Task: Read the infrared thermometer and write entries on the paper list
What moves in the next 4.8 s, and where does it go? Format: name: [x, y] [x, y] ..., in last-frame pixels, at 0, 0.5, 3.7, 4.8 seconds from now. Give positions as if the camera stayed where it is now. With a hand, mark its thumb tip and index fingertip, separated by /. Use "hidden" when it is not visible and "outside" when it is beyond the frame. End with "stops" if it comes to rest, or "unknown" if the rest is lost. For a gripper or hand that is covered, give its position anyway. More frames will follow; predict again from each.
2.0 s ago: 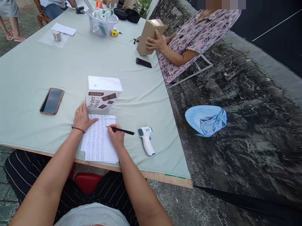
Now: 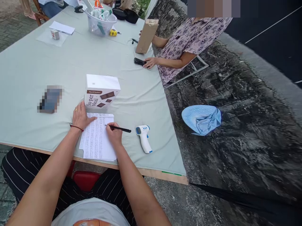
black pen: [118, 128] [120, 128] [113, 126] [113, 126]
white and blue infrared thermometer: [144, 137] [144, 137] [145, 126] [105, 101]
white Super Meal box: [102, 92] [102, 92] [100, 91] [98, 96]
left hand: [95, 118]/[84, 101] [95, 118]/[84, 101] [94, 100]/[89, 93] [90, 103]/[88, 101]
right hand: [108, 126]/[108, 126] [109, 126]/[109, 127] [139, 130]/[140, 129] [103, 101]/[100, 104]

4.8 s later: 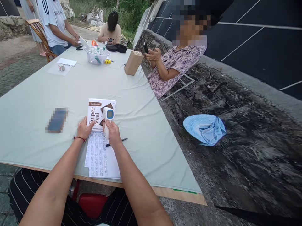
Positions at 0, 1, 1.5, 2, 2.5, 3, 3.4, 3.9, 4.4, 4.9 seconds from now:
black pen: [117, 142] [117, 142] [117, 142] [117, 142] [117, 142] [116, 143] [129, 143] [125, 146] [122, 145] [121, 145]
white and blue infrared thermometer: [108, 119] [135, 138] [146, 149] [143, 147] [146, 152] stops
left hand: [94, 121]/[92, 118] [94, 122]/[87, 114] [91, 120]/[85, 112] [92, 122]/[84, 115] [92, 128]/[82, 117] [94, 131]/[86, 130] [94, 134]/[89, 131] stops
right hand: [106, 119]/[103, 121] [129, 144]/[126, 142] [137, 158]/[135, 149] [139, 152]/[144, 148] [123, 144]/[120, 137] [121, 144]/[117, 141] [122, 140]/[123, 140] [114, 143]/[113, 142] [111, 143]/[110, 144] [110, 144]/[110, 145]

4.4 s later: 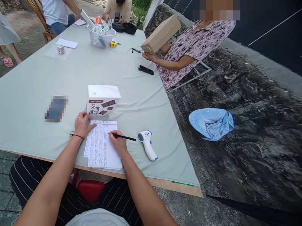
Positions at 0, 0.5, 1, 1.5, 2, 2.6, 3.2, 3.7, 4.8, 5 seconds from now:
black pen: [123, 136] [122, 136] [122, 137] [121, 137] [124, 137] [124, 137] [123, 137] [123, 137] [111, 139] [111, 139]
left hand: [95, 125]/[91, 121] [95, 125]/[91, 121] [95, 125]/[91, 121] [95, 125]/[91, 121] [95, 125]/[91, 121] [95, 125]/[91, 121] [95, 125]/[91, 121] [95, 125]/[91, 121] [90, 120]/[87, 116] [89, 119]/[86, 116]
right hand: [111, 134]/[110, 135] [110, 135]/[109, 135] [111, 135]/[110, 135] [111, 135]/[110, 135] [112, 134]/[111, 135] [112, 134]/[111, 135] [112, 135]/[111, 135] [112, 135]/[112, 135] [121, 141]/[120, 133] [123, 130]/[123, 121]

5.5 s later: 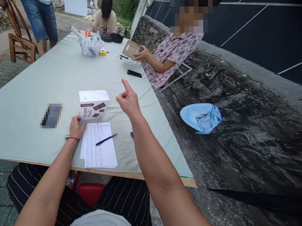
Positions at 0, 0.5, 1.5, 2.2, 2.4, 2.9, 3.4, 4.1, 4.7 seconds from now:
black pen: [106, 139] [106, 139] [106, 139] [106, 139] [106, 139] [106, 139] [106, 139] [106, 139] [128, 138]
white and blue infrared thermometer: [133, 135] [138, 138] [100, 121] [99, 122] [101, 123] [118, 133] [140, 133] [145, 139] [145, 139]
left hand: [85, 123]/[81, 120] [88, 120]/[82, 109] [85, 114]/[85, 113] [87, 115]/[86, 114] [87, 115]/[86, 113] [85, 114]/[85, 112] [88, 116]/[84, 111] [87, 117]/[81, 110] [89, 126]/[79, 114]
right hand: [119, 97]/[120, 79] [134, 143]/[142, 136] [98, 123]/[99, 126] [98, 122]/[99, 127] [101, 125]/[101, 129] [115, 139]/[113, 138] [135, 138]/[141, 133] [116, 137]/[111, 133] [117, 135]/[117, 135]

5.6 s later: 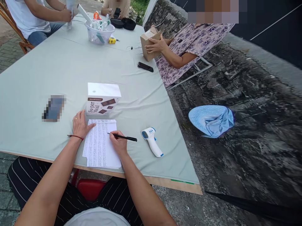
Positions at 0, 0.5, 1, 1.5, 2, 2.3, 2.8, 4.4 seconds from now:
black pen: [123, 137] [122, 136] [122, 137] [123, 137] [124, 136] [125, 136] [124, 136] [113, 142]
white and blue infrared thermometer: [152, 141] [152, 141] [152, 141] [152, 141] [152, 141] [152, 141] [152, 141] [150, 135]
right hand: [111, 134]/[110, 135] [110, 134]/[110, 135] [110, 134]/[110, 135] [111, 134]/[110, 135] [111, 134]/[111, 135] [112, 134]/[111, 135] [112, 134]/[112, 135] [142, 137]/[153, 131]

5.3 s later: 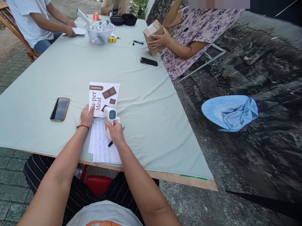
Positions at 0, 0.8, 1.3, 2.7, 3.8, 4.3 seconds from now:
black pen: [114, 140] [114, 140] [114, 140] [115, 134] [129, 132] [127, 134]
white and blue infrared thermometer: [109, 119] [109, 118] [118, 124] [134, 123] stops
white Super Meal box: [104, 100] [105, 100] [105, 100] [108, 101] [113, 100] [113, 100]
left hand: [93, 106]/[94, 106] [93, 106]/[94, 105] [94, 107]/[94, 104] [97, 111]/[92, 102] [107, 131]/[105, 129] [107, 133]/[105, 129]
right hand: [105, 121]/[106, 123] [104, 119]/[104, 120] [113, 126]/[112, 125] [122, 134]/[118, 134] [116, 131]/[116, 131] [116, 132]/[115, 132]

